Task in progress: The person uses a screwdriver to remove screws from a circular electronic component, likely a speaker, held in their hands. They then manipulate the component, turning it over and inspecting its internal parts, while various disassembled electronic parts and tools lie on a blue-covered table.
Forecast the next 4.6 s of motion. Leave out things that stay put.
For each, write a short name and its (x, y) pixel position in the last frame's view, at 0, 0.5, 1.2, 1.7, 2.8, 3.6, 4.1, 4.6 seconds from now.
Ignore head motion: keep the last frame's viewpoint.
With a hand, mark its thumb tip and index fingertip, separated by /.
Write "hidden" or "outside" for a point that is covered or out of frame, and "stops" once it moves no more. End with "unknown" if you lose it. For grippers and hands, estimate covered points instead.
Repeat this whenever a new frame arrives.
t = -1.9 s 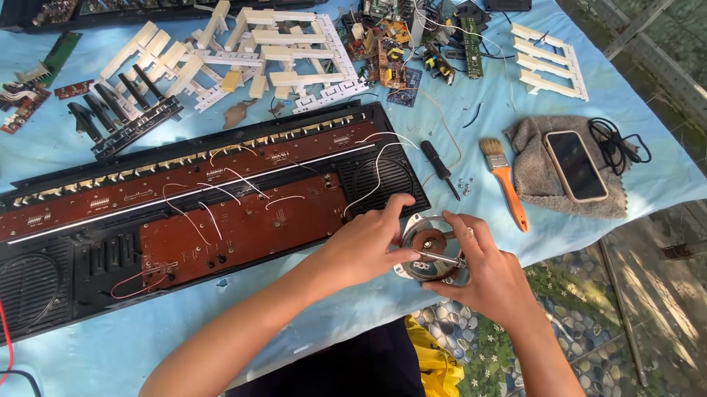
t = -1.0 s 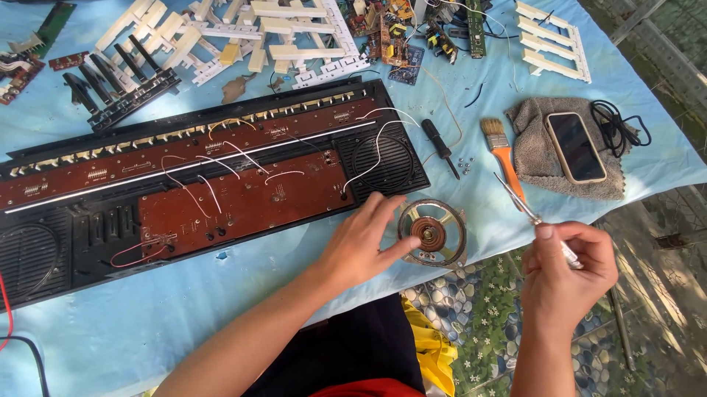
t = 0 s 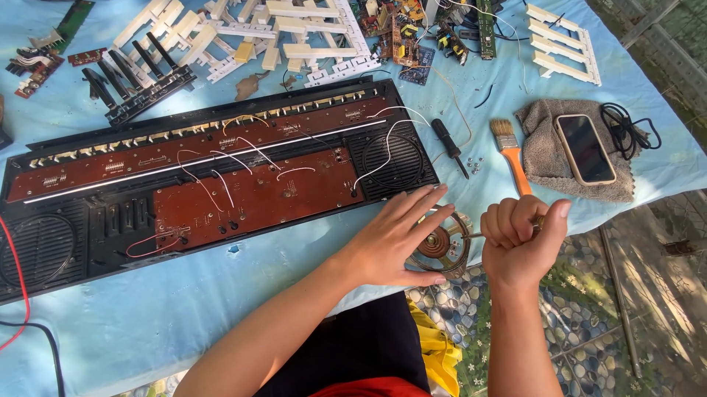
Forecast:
clear-handled screwdriver: (508, 229) (493, 218) (502, 212) (481, 214) (472, 216) (515, 210) (522, 210) (527, 210)
left hand: (446, 283)/(453, 208) (448, 277)/(426, 199) (445, 275)/(428, 197) stops
right hand: (569, 207)/(523, 239) (539, 186)/(516, 224) (546, 175)/(529, 214) (501, 170)/(503, 206) (482, 172)/(488, 210) (562, 165)/(557, 203) (582, 166)/(566, 208) (590, 167)/(573, 207)

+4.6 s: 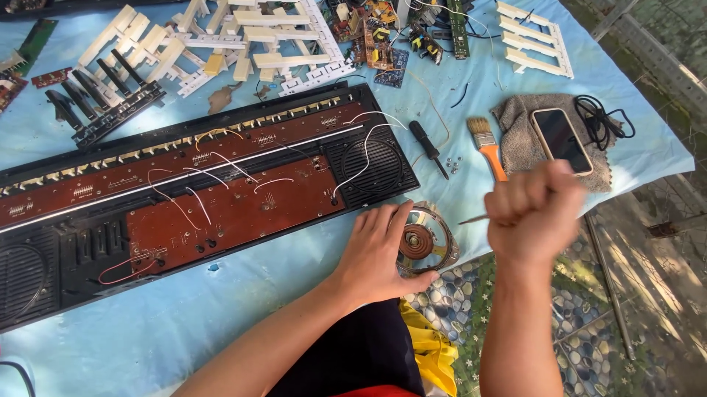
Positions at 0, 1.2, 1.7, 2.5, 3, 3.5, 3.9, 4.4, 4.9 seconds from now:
round metal-framed speaker: (421, 239) (402, 243) (405, 246) (405, 246) (408, 243) (407, 245) (409, 247) (395, 259) (397, 261)
clear-handled screwdriver: (502, 212) (426, 259) (440, 214) (441, 214) (442, 213) (476, 215) (446, 217) (451, 231) (438, 236)
left hand: (430, 278)/(411, 203) (422, 273)/(394, 193) (417, 285)/(402, 201) (421, 279)/(403, 205) (423, 284)/(411, 198) (422, 291)/(412, 199) (422, 300)/(413, 194) (408, 305)/(400, 216) (401, 284)/(423, 228)
right hand: (558, 167)/(546, 207) (415, 264)/(428, 267) (465, 159)/(453, 213) (420, 155)/(424, 212) (452, 161)/(458, 209) (511, 160)/(504, 217) (457, 162)/(461, 211) (483, 178)/(473, 231) (466, 182)/(454, 236)

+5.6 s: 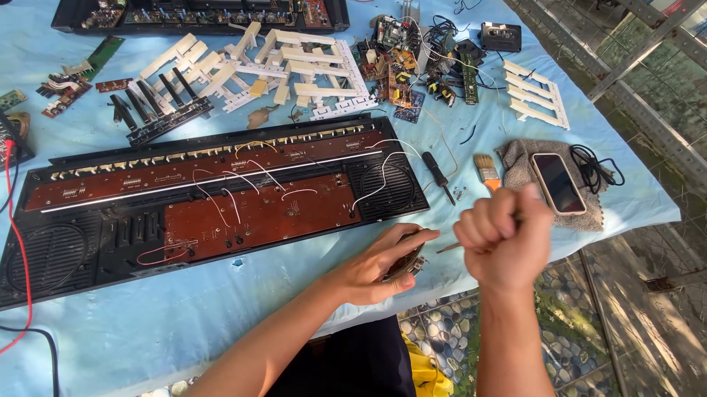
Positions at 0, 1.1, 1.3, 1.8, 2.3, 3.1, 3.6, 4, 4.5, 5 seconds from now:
round metal-framed speaker: (405, 262) (405, 259) (404, 256) (403, 256) (405, 262) (405, 269) (402, 254) (394, 249) stops
clear-handled screwdriver: (482, 234) (448, 246) (491, 240) (454, 238) (438, 238) (450, 247) (447, 247) (430, 235) (414, 228) (419, 227)
left hand: (417, 280)/(436, 233) (414, 268)/(436, 226) (407, 263)/(432, 226) (405, 263)/(432, 228) (412, 272)/(434, 233) (411, 281)/(429, 241) (400, 256)/(423, 224) (384, 241)/(410, 216) (378, 236)/(402, 208) (379, 237)/(404, 211)
right hand: (530, 187)/(510, 235) (480, 204)/(466, 248) (554, 203)/(524, 249) (486, 194)/(475, 240) (459, 195)/(455, 239) (484, 206)/(471, 252) (481, 209)/(466, 253) (459, 187)/(449, 234) (435, 174)/(430, 224) (446, 176)/(441, 220)

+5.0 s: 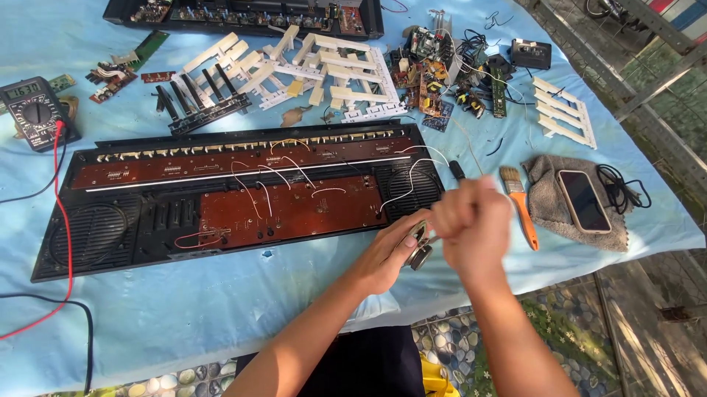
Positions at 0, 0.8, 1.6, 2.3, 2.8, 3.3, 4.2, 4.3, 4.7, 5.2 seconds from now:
clear-handled screwdriver: (451, 227) (434, 221) (440, 226) (474, 209) (473, 208) (468, 209) (441, 225) (444, 225) (442, 226) (443, 246)
left hand: (411, 234)/(435, 212) (416, 235)/(438, 221) (415, 232)/(442, 213) (409, 232)/(432, 209) (409, 237)/(433, 212) (410, 237)/(436, 212) (419, 242)/(442, 230) (419, 243)/(441, 223) (420, 242)/(440, 230) (421, 246)/(443, 237)
right hand: (481, 179)/(473, 222) (445, 166)/(442, 211) (452, 166)/(452, 215) (508, 156)/(499, 204) (509, 149)/(496, 201) (498, 150)/(489, 201) (457, 171)/(455, 220) (464, 170)/(462, 217) (460, 179)/(457, 223) (467, 206)/(454, 255)

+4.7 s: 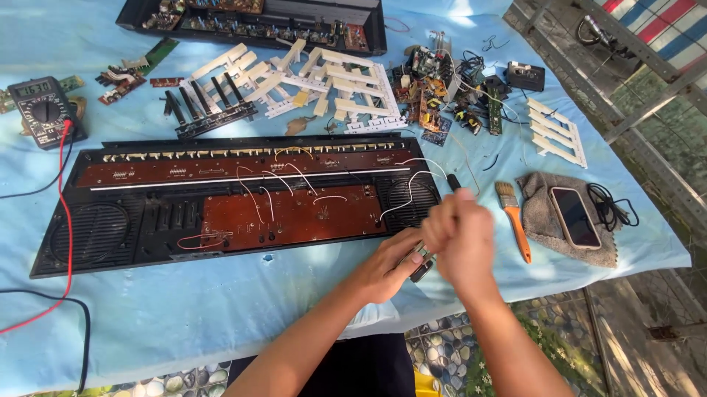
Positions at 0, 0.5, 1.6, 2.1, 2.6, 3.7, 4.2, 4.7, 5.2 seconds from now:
round metal-framed speaker: (420, 260) (419, 266) (407, 268) (407, 260) (412, 267) (428, 278) stops
clear-handled screwdriver: (442, 236) (443, 255) (443, 272) (448, 284) (450, 288) hidden (462, 256) stops
left hand: (420, 250)/(439, 240) (422, 254)/(442, 246) (401, 229)/(440, 242) (395, 230)/(428, 226) (402, 233)/(409, 253) (424, 291)/(433, 262) (436, 293)/(433, 264) (436, 297)/(433, 265) (437, 294)/(439, 264)
right hand: (460, 191)/(456, 234) (467, 217)/(453, 264) (432, 264)/(425, 254) (417, 286)/(441, 240) (416, 287)/(429, 266) (520, 264)/(510, 302) (473, 215)/(470, 253) (477, 217)/(473, 257) (462, 212)/(467, 250)

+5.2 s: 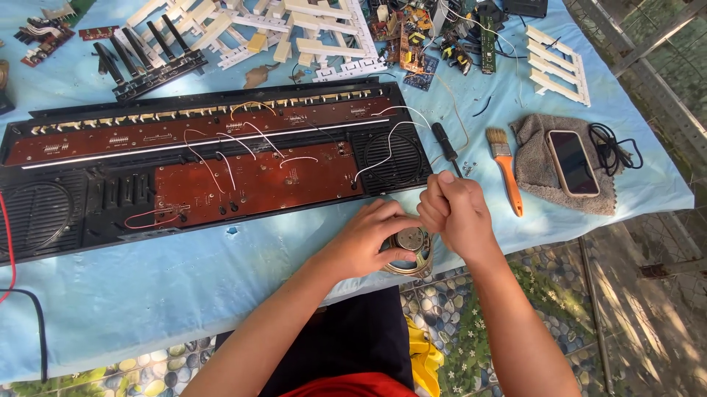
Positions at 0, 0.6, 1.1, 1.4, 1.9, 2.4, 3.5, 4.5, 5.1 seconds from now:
clear-handled screwdriver: (443, 223) (440, 222) (446, 222) (446, 220) (443, 225) (439, 229) (449, 225) (458, 227) (475, 228)
right hand: (442, 170)/(449, 212) (432, 173)/(445, 212) (451, 177)/(459, 214) (450, 176)/(457, 212) (440, 179)/(450, 216) (432, 184)/(444, 219) (457, 185)/(464, 219) (476, 188)/(474, 227) (509, 194)/(494, 232)

